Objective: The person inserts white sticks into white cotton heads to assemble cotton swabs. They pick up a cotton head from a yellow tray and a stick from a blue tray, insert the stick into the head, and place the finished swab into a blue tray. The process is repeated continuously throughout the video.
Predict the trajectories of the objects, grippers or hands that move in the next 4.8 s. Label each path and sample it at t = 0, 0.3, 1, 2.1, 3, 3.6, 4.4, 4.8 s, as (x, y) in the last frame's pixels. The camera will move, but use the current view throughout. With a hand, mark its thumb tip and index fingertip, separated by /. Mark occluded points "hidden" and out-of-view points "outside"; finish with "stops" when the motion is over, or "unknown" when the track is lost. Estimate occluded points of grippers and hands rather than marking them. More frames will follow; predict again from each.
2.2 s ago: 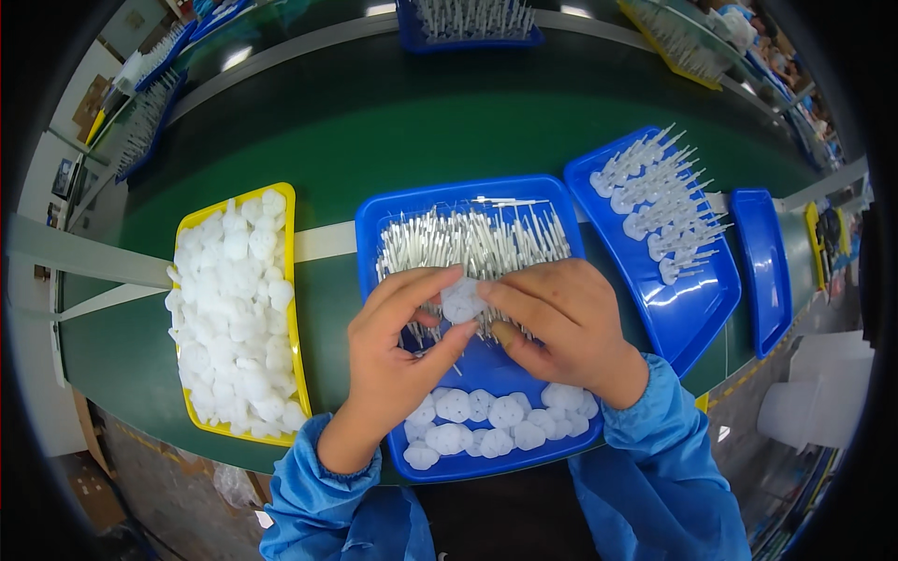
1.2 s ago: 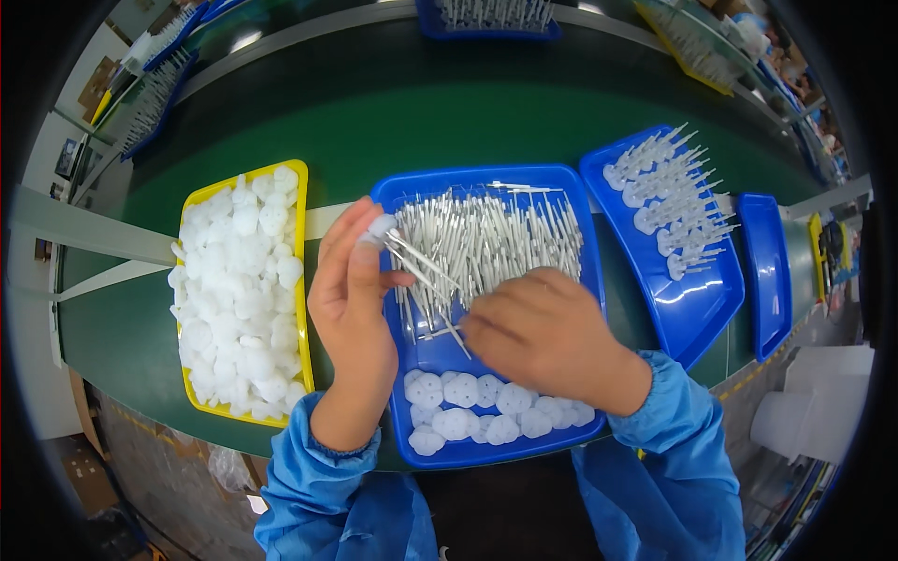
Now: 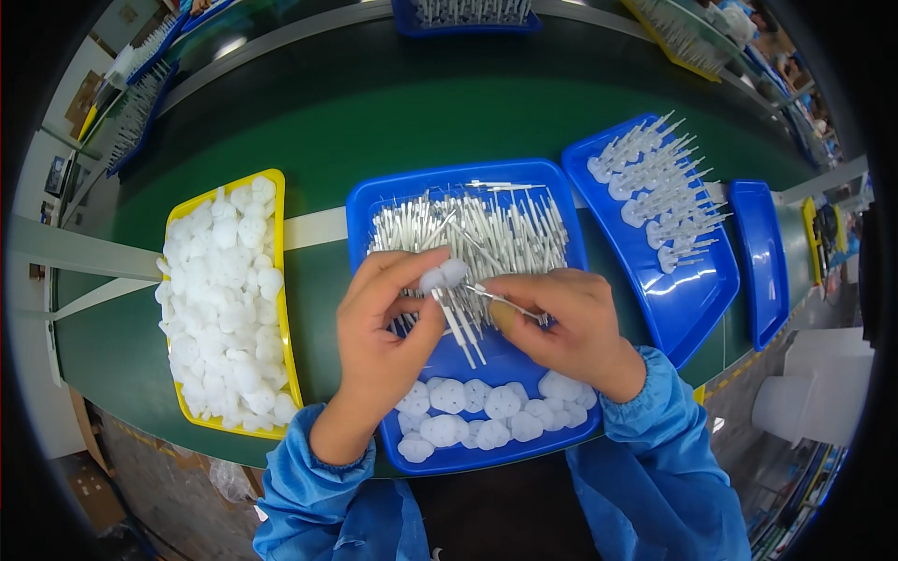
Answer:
white plastic head with sticks: (443, 276) (449, 280) (459, 285) (454, 292) (476, 308) (474, 353) (495, 355) (633, 266)
white stick with metal pins: (508, 303) (506, 298) (506, 298) (489, 295) hidden hidden hidden hidden
left hand: (433, 302)/(442, 252) (437, 303)/(449, 258) (442, 307)/(460, 264) (469, 321)/(456, 267) (478, 338)/(475, 264) (428, 378)/(456, 326) (446, 357)/(455, 342) (425, 360)/(439, 348)
right hand: (497, 312)/(490, 288) (498, 309)/(490, 283) (484, 306)/(483, 295) (504, 306)/(493, 282) (546, 339)/(510, 324) (512, 364)/(506, 355) (527, 361)/(528, 352) (648, 294)/(649, 283)

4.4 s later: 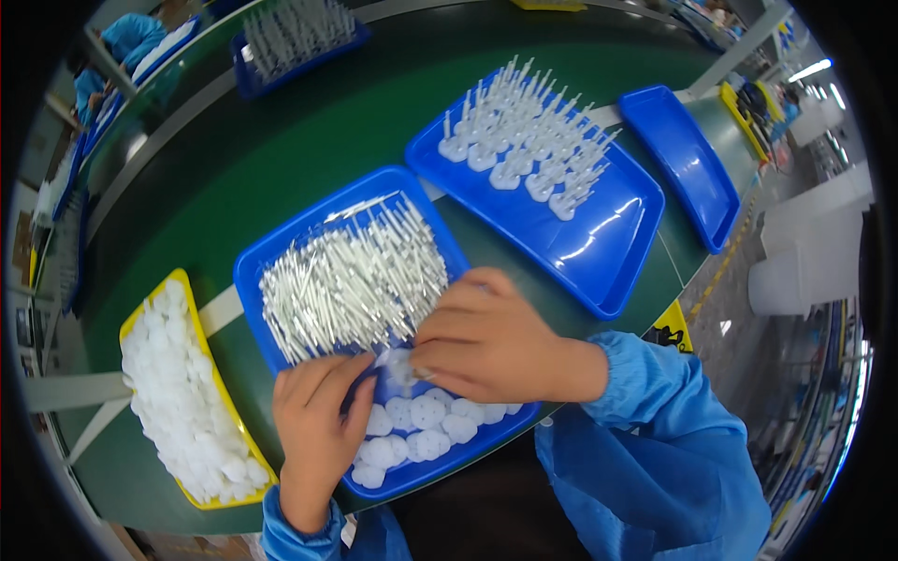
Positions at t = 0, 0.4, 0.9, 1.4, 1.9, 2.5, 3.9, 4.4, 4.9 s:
white plastic head with sticks: (397, 369) (528, 228) (523, 203) stops
white plastic head: (406, 410) (406, 410) (406, 410) (406, 410) (406, 410) (419, 413) (354, 306) (374, 315) (378, 325)
white stick with metal pins: hidden hidden hidden hidden (401, 272) (401, 288) (372, 312) (400, 314) (374, 317)
left hand: (366, 382)/(365, 367) (354, 391)/(360, 376) (354, 387)/(358, 374) (413, 379)/(409, 354) (382, 438)/(378, 408) (408, 433)/(407, 407) (342, 328)/(331, 294) (360, 339)/(344, 296) (368, 348)/(350, 304)
right hand: (439, 363)/(431, 356) (557, 250)/(554, 238) (552, 249)/(528, 215) (386, 210)/(382, 207) (423, 278)/(401, 268) (412, 303)/(402, 287) (388, 328)/(370, 309) (382, 326)/(380, 313) (386, 326)/(382, 313)

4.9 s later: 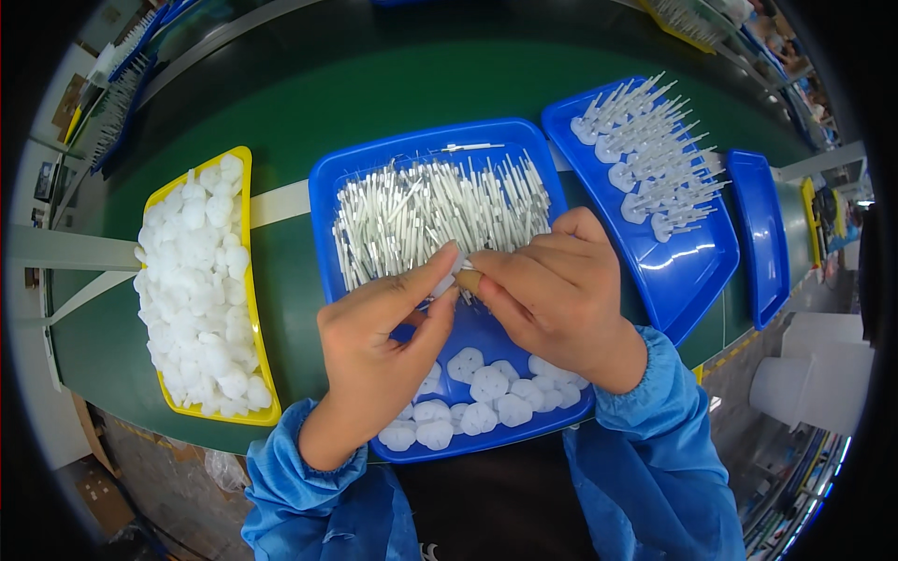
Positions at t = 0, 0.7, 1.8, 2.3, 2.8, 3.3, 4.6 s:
white plastic head: (448, 276) (449, 266) (389, 213) (419, 242) (415, 242) (419, 246) (431, 263)
white stick with metal pins: (470, 266) hidden (384, 263) (425, 297) (437, 286) (450, 289) hidden
left hand: (447, 297)/(451, 243) (454, 297)/(441, 219) (368, 235)/(365, 183) (402, 258)/(406, 212) (405, 261)/(408, 219) (413, 266)/(415, 220) (434, 287)/(429, 234)
right hand: (477, 280)/(484, 265) (488, 286)/(458, 250) (482, 276)/(466, 258) (463, 277)/(456, 250) (463, 274)/(455, 254) (458, 272)/(455, 250) (462, 274)/(466, 258)

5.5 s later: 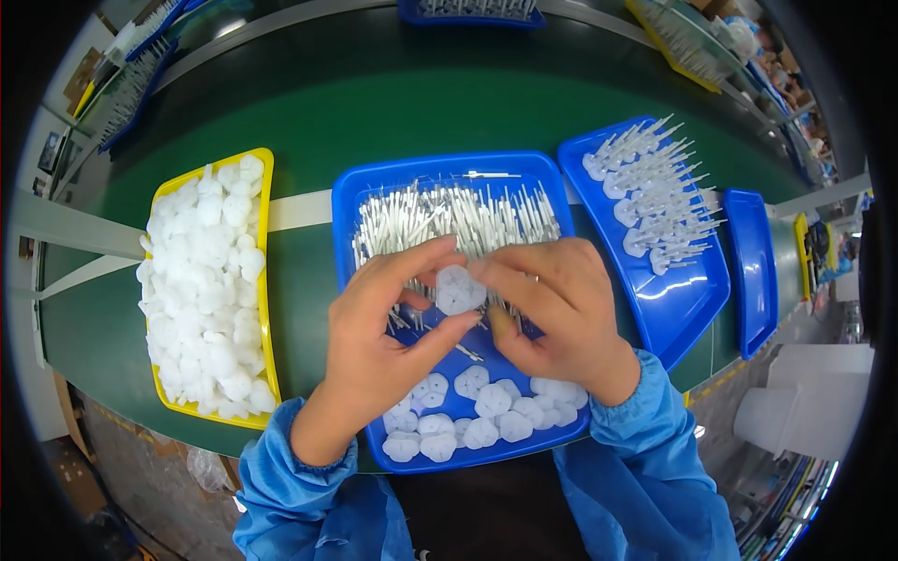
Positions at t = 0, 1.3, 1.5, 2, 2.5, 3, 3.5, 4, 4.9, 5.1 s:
white plastic head: (459, 289) (423, 298) (430, 258) (435, 270) (432, 262) (442, 268) (450, 280) (448, 286) stops
white stick with metal pins: (467, 352) (462, 331) (540, 260) (497, 291) (490, 286) (481, 286) (498, 290) (481, 285) hidden hidden
left hand: (459, 318)/(447, 239) (407, 280)/(411, 257) (415, 282)/(432, 231) (425, 303)/(432, 229) (411, 289)/(429, 241) (424, 292)/(442, 248) (436, 304)/(451, 258) (432, 308)/(448, 263) (466, 317)/(449, 249) (463, 321)/(440, 251)
right hand: (502, 306)/(474, 271) (496, 343)/(484, 332) (517, 289)/(522, 262) (491, 300)/(482, 276) (488, 302)/(484, 278) (479, 299)/(482, 280) (475, 296)/(476, 286) (472, 292)/(482, 282) (490, 318)/(468, 289) (491, 320)/(467, 297)

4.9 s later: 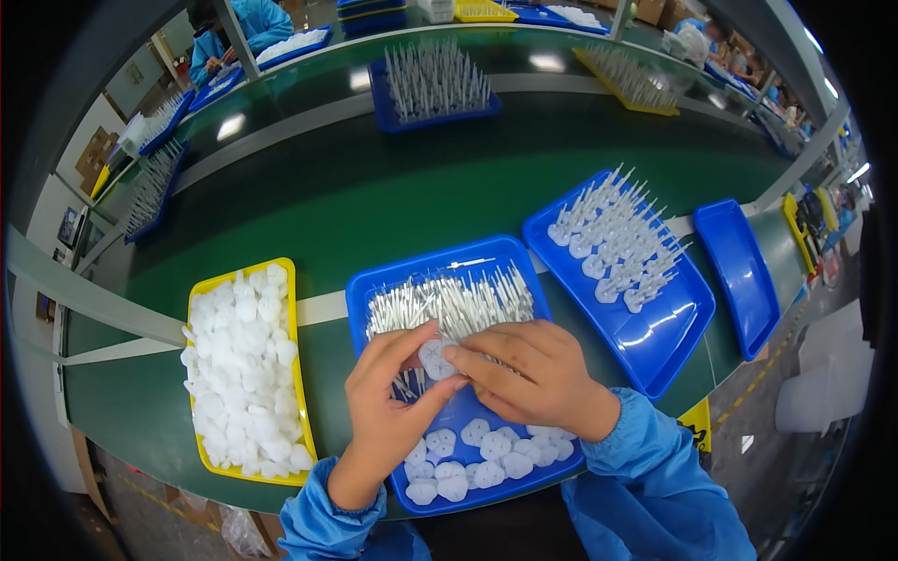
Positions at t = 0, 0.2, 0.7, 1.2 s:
white plastic head: (439, 358) (438, 358) (451, 364) (469, 381)
left hand: (459, 378)/(436, 328) (457, 382)/(430, 330) (463, 390)/(442, 330) (470, 402)/(466, 351)
right hand: (477, 377)/(452, 356) (479, 378)/(452, 362) (487, 371)/(458, 347) (497, 388)/(483, 360)

